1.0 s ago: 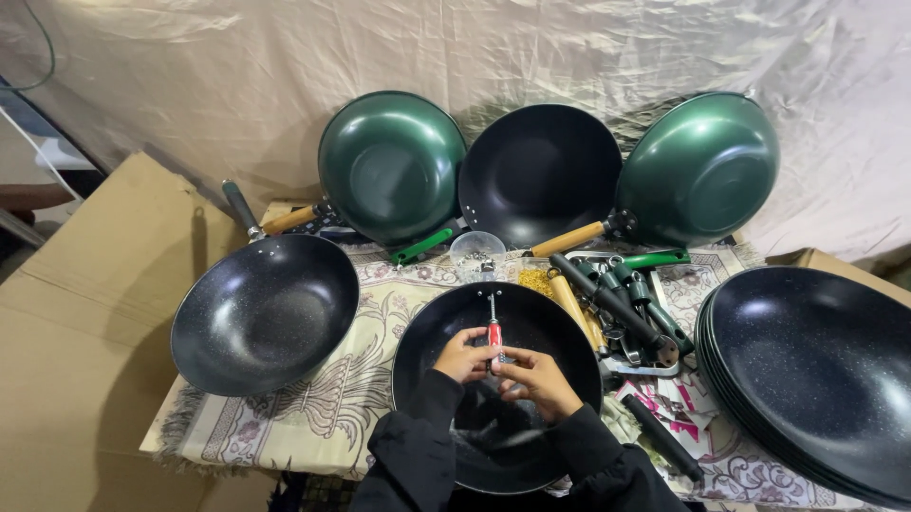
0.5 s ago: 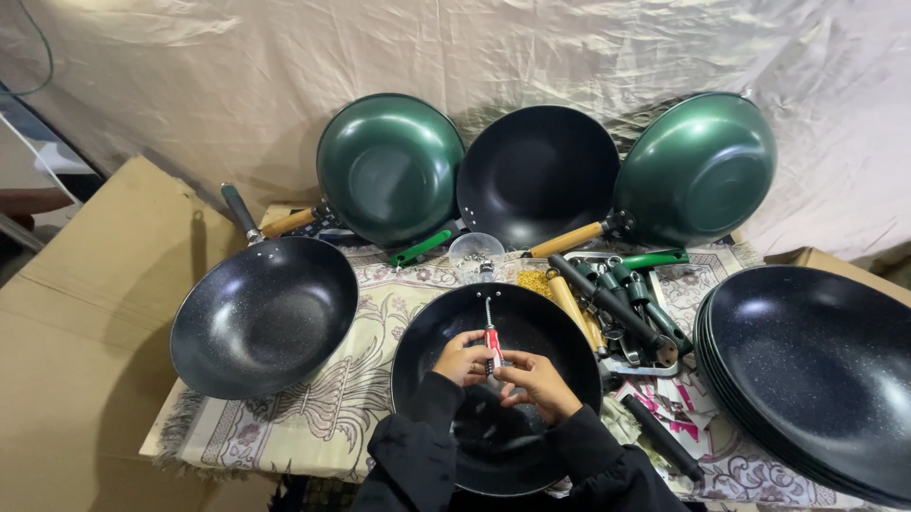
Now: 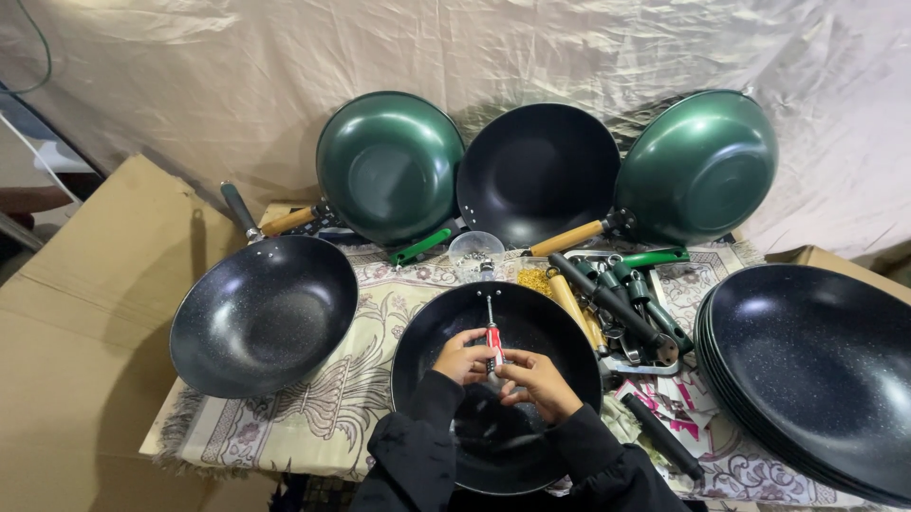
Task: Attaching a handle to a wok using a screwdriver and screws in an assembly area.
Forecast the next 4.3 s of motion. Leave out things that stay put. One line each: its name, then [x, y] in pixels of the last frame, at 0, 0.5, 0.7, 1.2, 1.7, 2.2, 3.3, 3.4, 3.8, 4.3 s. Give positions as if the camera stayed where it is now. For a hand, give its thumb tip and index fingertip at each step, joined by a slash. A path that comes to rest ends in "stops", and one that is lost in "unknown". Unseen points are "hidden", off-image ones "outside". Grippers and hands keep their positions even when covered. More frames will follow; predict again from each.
right hand: [493, 370]/[487, 354] [497, 362]/[490, 349] [504, 354]/[490, 351] [498, 359]/[491, 348] [497, 358]/[495, 348] [486, 366]/[494, 344] [497, 352]/[497, 342] [499, 351]/[496, 342] [494, 352]/[504, 336] [490, 358]/[499, 340]

